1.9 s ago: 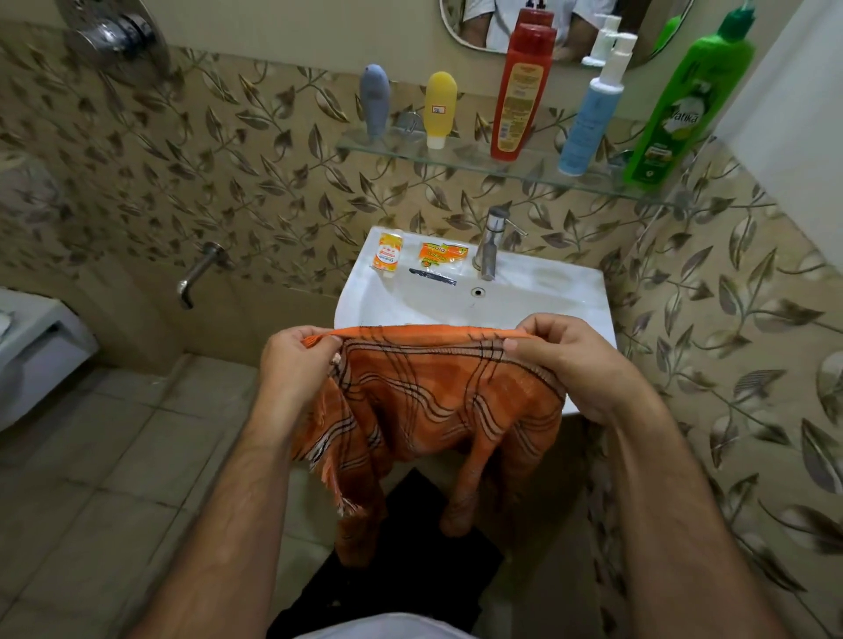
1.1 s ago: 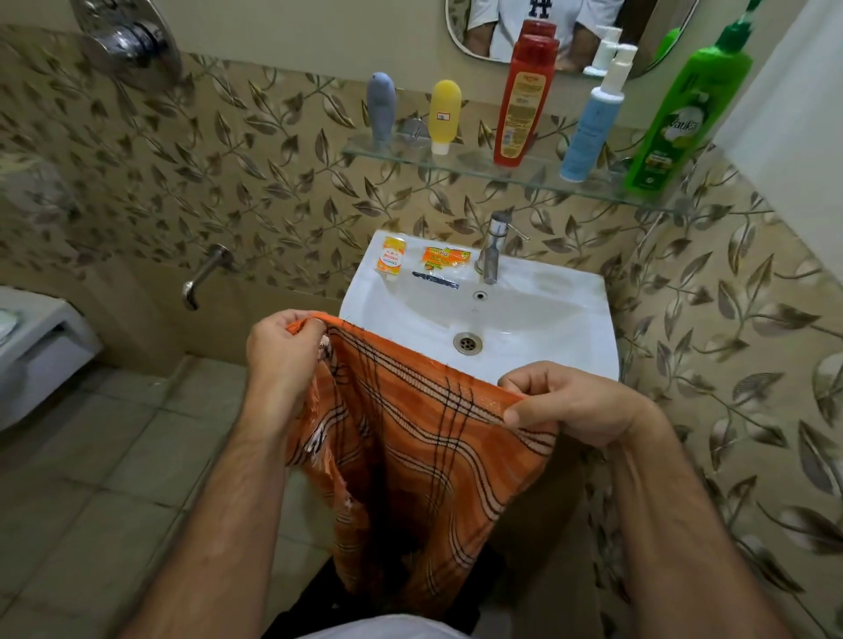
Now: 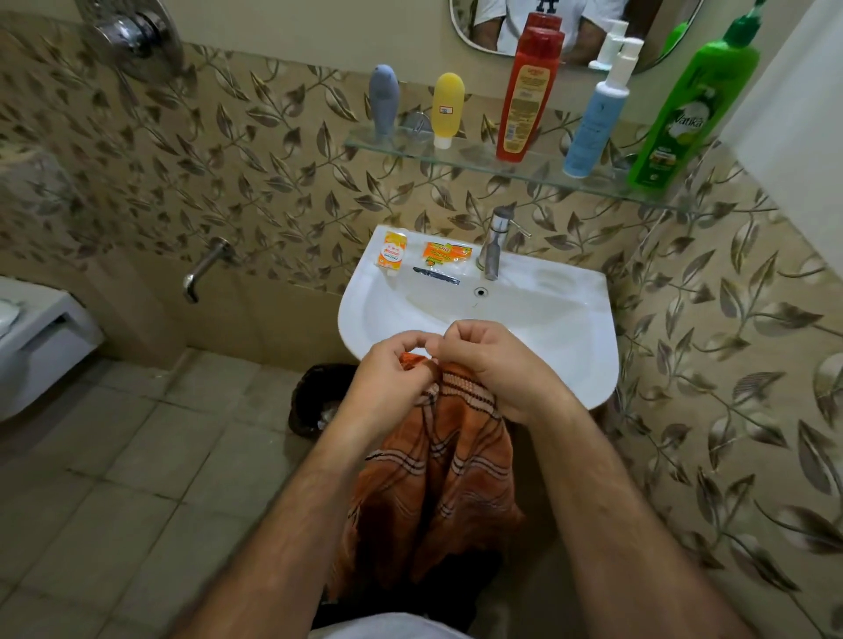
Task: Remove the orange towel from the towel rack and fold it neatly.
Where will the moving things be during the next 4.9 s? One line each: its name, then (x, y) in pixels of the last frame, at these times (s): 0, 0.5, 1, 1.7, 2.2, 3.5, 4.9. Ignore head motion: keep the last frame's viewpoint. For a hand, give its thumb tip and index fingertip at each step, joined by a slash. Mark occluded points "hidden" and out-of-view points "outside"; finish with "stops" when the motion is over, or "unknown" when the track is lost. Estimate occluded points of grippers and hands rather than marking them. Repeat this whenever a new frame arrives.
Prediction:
orange plaid towel: (428, 474) (438, 454) (453, 435) (442, 470) (438, 457) (444, 460) (456, 456)
left hand: (435, 361)/(450, 344) (383, 325)/(393, 322) (391, 350)/(381, 321) (412, 345)/(425, 342) (437, 352)/(437, 312) (458, 333)/(474, 303) (462, 329)/(486, 300)
right hand: (423, 347)/(450, 359) (472, 396)/(491, 413) (489, 332)/(493, 349) (463, 374)/(485, 384) (488, 333)/(485, 326) (494, 333)/(489, 344) (463, 338)/(475, 349)

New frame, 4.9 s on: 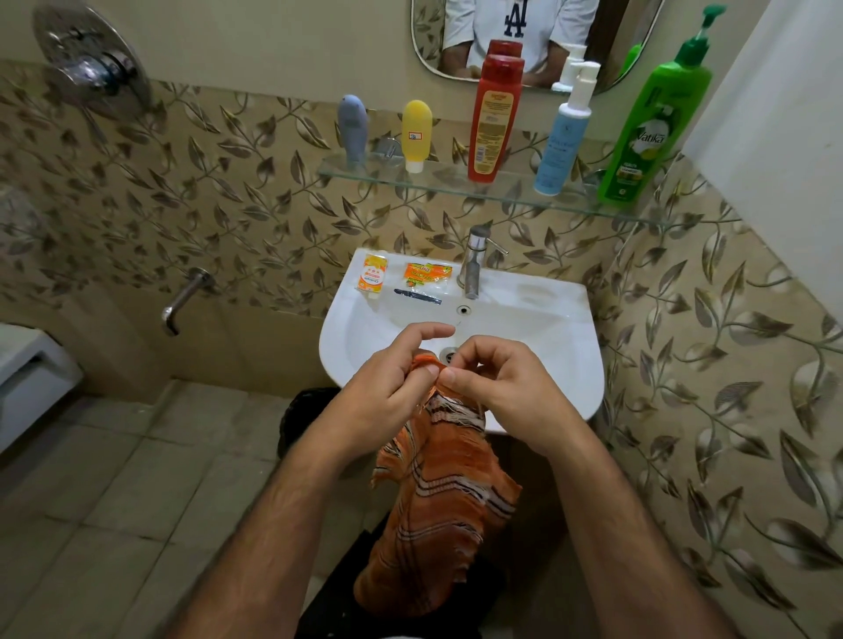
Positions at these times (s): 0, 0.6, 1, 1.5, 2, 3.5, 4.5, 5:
orange plaid towel: (435, 494) (429, 473) (428, 450) (404, 432) (378, 447) (321, 423) (326, 431) (301, 451)
left hand: (435, 360)/(458, 329) (442, 339)/(457, 351) (428, 283)/(440, 309) (409, 257)/(411, 283) (384, 237)/(389, 256) (231, 246)/(244, 261) (282, 290)/(287, 309) (344, 353)/(348, 367)
right hand: (437, 369)/(449, 380) (442, 338)/(455, 350) (454, 339)/(450, 345) (438, 356)/(433, 367) (389, 407)/(397, 395) (404, 439)/(415, 446) (384, 335)/(388, 352) (330, 364)/(351, 378)

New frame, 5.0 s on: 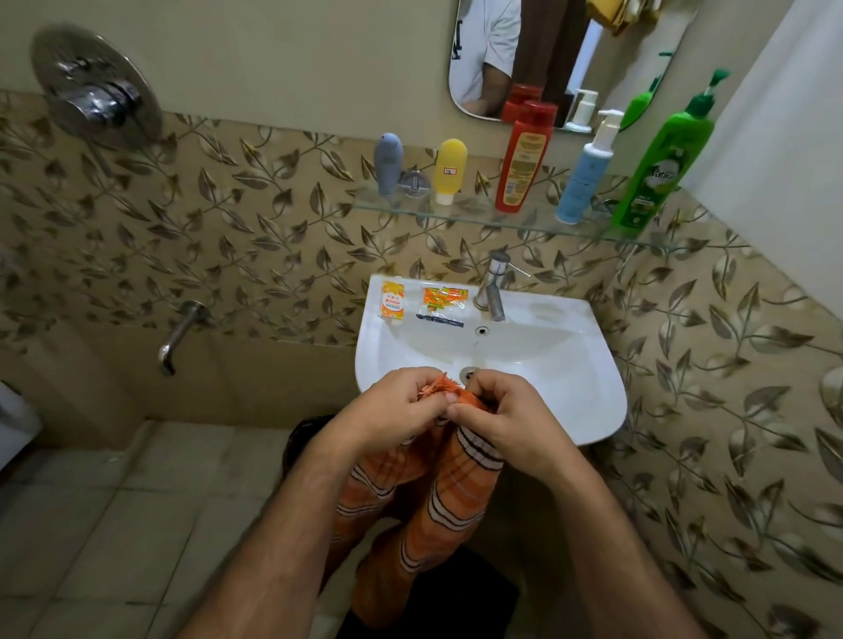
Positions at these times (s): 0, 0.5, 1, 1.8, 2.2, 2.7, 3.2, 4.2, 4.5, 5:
orange plaid towel: (428, 494) (437, 487) (423, 472) (423, 456) (423, 447) (414, 463) (427, 476) (443, 465) (466, 467) (497, 468)
left hand: (454, 392)/(456, 405) (407, 323)/(411, 328) (390, 314)/(404, 318) (364, 297)/(377, 300) (365, 285)/(379, 288) (355, 279)/(368, 280) (329, 296)/(337, 292) (341, 303)/(349, 308) (350, 327)/(353, 339) (509, 380)/(509, 318)
right hand: (443, 404)/(467, 416) (440, 415)/(464, 426) (430, 413)/(435, 411) (439, 407)/(445, 410) (463, 409)/(438, 397) (417, 457)/(429, 458) (461, 441)/(482, 446) (509, 424)/(523, 439) (533, 378)/(533, 391) (510, 360)/(519, 380)

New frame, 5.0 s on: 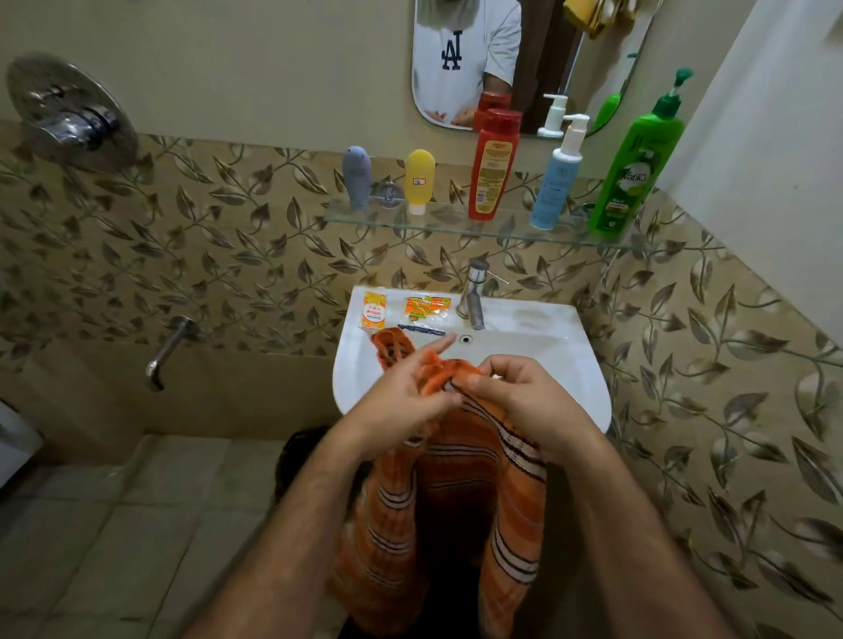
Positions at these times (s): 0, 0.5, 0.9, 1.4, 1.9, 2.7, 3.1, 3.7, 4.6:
orange plaid towel: (445, 487) (475, 489) (459, 459) (468, 443) (524, 509) (400, 594) (379, 603) outside outside
left hand: (460, 395)/(462, 331) (476, 387)/(474, 393) (420, 339)/(422, 342) (407, 342)/(413, 352) (440, 365)/(436, 357) (420, 425)/(423, 426) (350, 441)/(345, 432) (396, 465)/(398, 462) (396, 471)/(420, 483)
right hand: (459, 375)/(469, 395) (484, 409)/(501, 408) (523, 405)/(535, 407) (575, 377)/(578, 385) (612, 424)/(577, 407) (484, 473)/(487, 484) (480, 526)/(481, 541) (399, 524)/(400, 535) (390, 493)/(422, 494)

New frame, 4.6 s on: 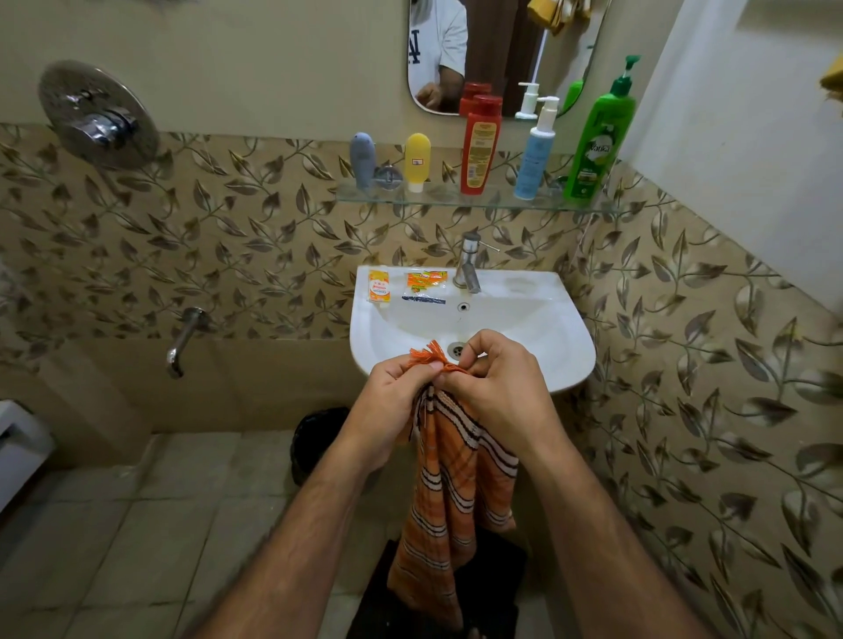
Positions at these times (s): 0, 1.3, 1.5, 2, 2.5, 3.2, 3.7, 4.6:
orange plaid towel: (448, 481) (440, 389) (453, 361) (481, 338) (479, 342) (463, 365) (456, 399) (500, 352)
left hand: (435, 362)/(453, 373) (421, 236)/(431, 251) (416, 217)/(427, 230) (441, 193)/(451, 211) (413, 202)/(423, 211) (329, 257)/(339, 258) (322, 291)/(331, 294) (330, 197)/(350, 217)
right hand: (434, 374)/(459, 370) (478, 408)/(488, 420) (520, 381)/(525, 380) (552, 342)/(556, 340) (561, 358)/(554, 364) (565, 290)/(548, 292) (573, 306)/(575, 323) (636, 180)/(615, 198)

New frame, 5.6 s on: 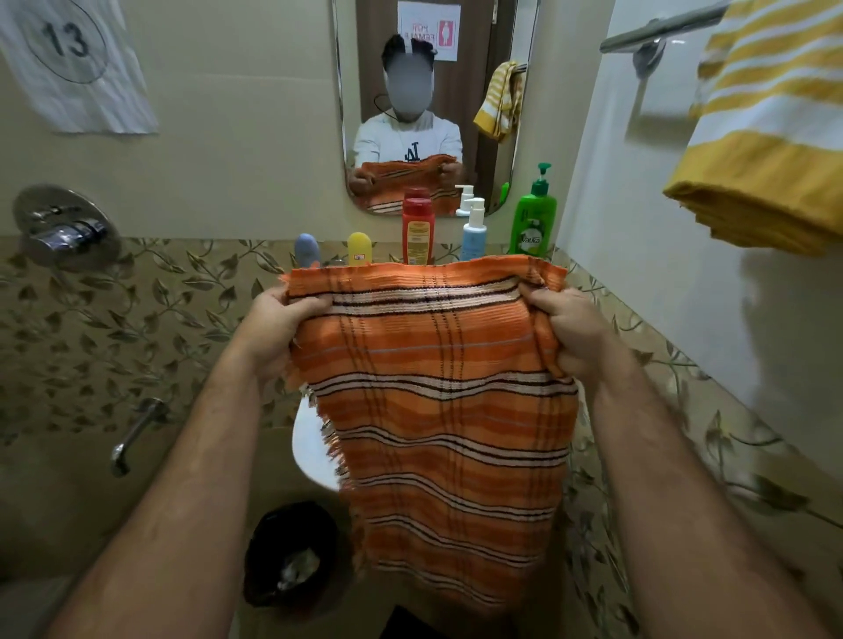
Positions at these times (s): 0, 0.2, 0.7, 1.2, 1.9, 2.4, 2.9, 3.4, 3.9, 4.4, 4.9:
orange plaid towel: (441, 422) (454, 409) (435, 383) (455, 357) (463, 352) (457, 373) (442, 372) (424, 404) (471, 359) (444, 315) (429, 386)
left hand: (331, 301)/(334, 290) (320, 291)/(334, 289) (309, 249)/(363, 258) (388, 346)/(454, 365) (416, 304)/(441, 291) (458, 312)/(466, 292) (457, 258)/(462, 259) (412, 261)/(419, 271) (339, 259)/(377, 283) (406, 365)/(439, 341) (361, 228)/(375, 238)
right hand: (512, 294)/(500, 301) (467, 288)/(466, 302) (472, 243)/(436, 244) (446, 162)/(433, 184) (506, 165)/(496, 174) (492, 168)/(481, 177) (522, 200)/(447, 242) (511, 253)/(474, 272) (536, 188)/(489, 203) (534, 124)/(479, 131) (528, 249)/(506, 258)

